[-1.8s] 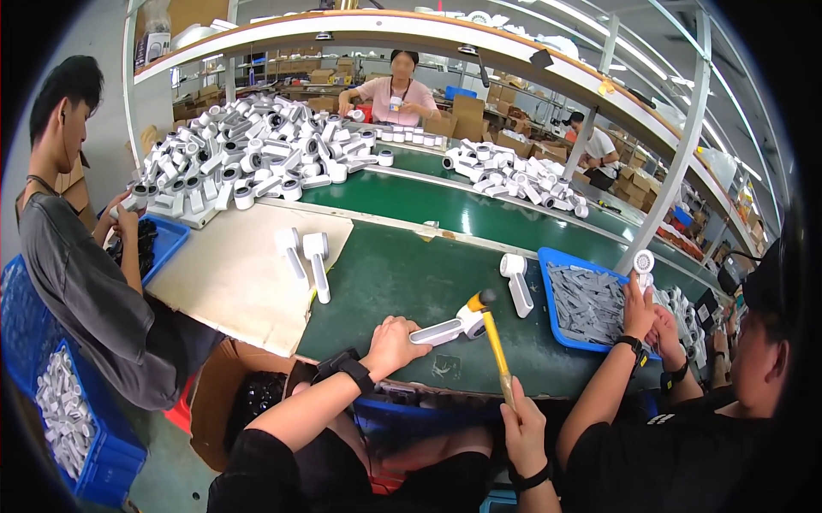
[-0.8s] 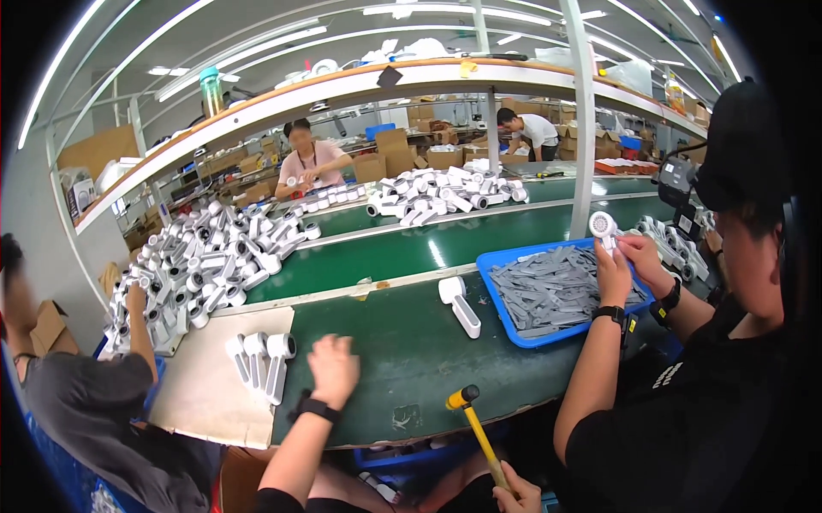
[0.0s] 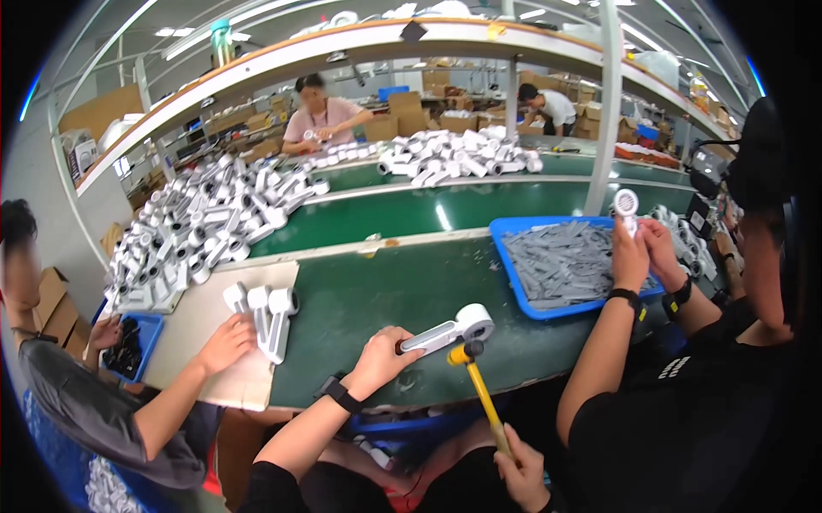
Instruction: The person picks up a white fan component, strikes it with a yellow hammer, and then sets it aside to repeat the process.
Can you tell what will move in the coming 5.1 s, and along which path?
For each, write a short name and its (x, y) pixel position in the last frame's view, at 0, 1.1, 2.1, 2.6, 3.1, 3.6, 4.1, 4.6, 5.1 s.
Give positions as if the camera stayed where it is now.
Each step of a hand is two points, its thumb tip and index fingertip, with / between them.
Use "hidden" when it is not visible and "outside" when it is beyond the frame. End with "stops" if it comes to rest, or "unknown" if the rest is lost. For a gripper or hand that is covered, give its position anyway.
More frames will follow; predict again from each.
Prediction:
yellow hammer: (483, 392) (441, 364) (427, 383) (457, 373) (448, 381) (472, 375) (452, 376) (443, 381) (423, 388)
white handheld fan body: (446, 332) (427, 352) (432, 351) (429, 353) (423, 353) (429, 352) (421, 354) stops
left hand: (419, 355)/(413, 339) (408, 368)/(397, 362) (408, 369)/(397, 361) (405, 371)/(396, 360) (394, 373)/(385, 360) (396, 360)/(397, 351) (404, 367)/(397, 361) (405, 372)/(396, 362) (391, 385)/(385, 371)
right hand: (497, 456)/(505, 426) (478, 434)/(474, 401) (468, 439)/(463, 407) (493, 430)/(493, 397) (477, 439)/(480, 405) (497, 444)/(506, 412) (487, 440)/(491, 405) (481, 440)/(478, 408) (464, 447)/(461, 415)

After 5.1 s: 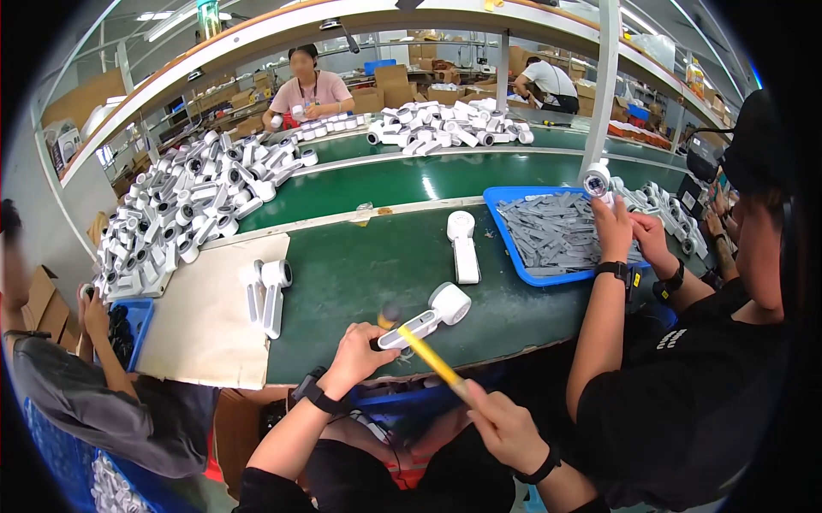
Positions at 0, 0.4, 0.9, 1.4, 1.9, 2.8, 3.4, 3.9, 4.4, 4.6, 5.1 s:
yellow hammer: (429, 355) (445, 353) (467, 344) (478, 363) (492, 379) (491, 332) (473, 341) (461, 332) (488, 335) (481, 339) (493, 331)
white handheld fan body: (424, 322) (422, 324) (430, 315) (275, 295) (276, 304) stops
white handheld fan body: (464, 246) (464, 246) (464, 246) (464, 246) (465, 243) (462, 309) stops
left hand: (394, 354)/(386, 340) (394, 356)/(388, 340) (420, 332)/(418, 306) (266, 307)/(264, 285) (481, 280)/(442, 246) (431, 331)/(426, 317) (435, 333)/(426, 319) (431, 336)/(418, 324) (430, 338)/(419, 326) (428, 340)/(417, 328) (425, 336)/(414, 322)
right hand: (472, 416)/(468, 383) (488, 414)/(485, 380) (497, 403)/(500, 370) (497, 430)/(508, 398) (507, 437)/(519, 408) (515, 398)/(526, 363) (506, 401)/(509, 366) (499, 403)/(496, 368) (515, 398)/(516, 364) (515, 400)/(514, 366) (521, 393)/(524, 360)

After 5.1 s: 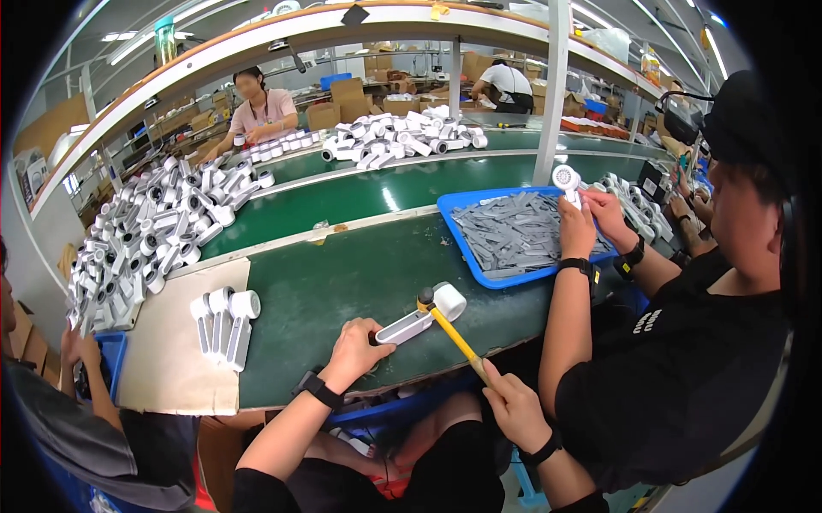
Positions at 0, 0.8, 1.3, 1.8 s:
yellow hammer: (455, 335) (428, 332) (406, 340) (431, 326)
white handheld fan body: (420, 319) (398, 311) stops
left hand: (389, 346)/(377, 334) (373, 338)/(366, 325) stops
right hand: (491, 392)/(489, 360) (466, 396)/(464, 360) (449, 399)/(445, 364) (462, 386)/(459, 353)

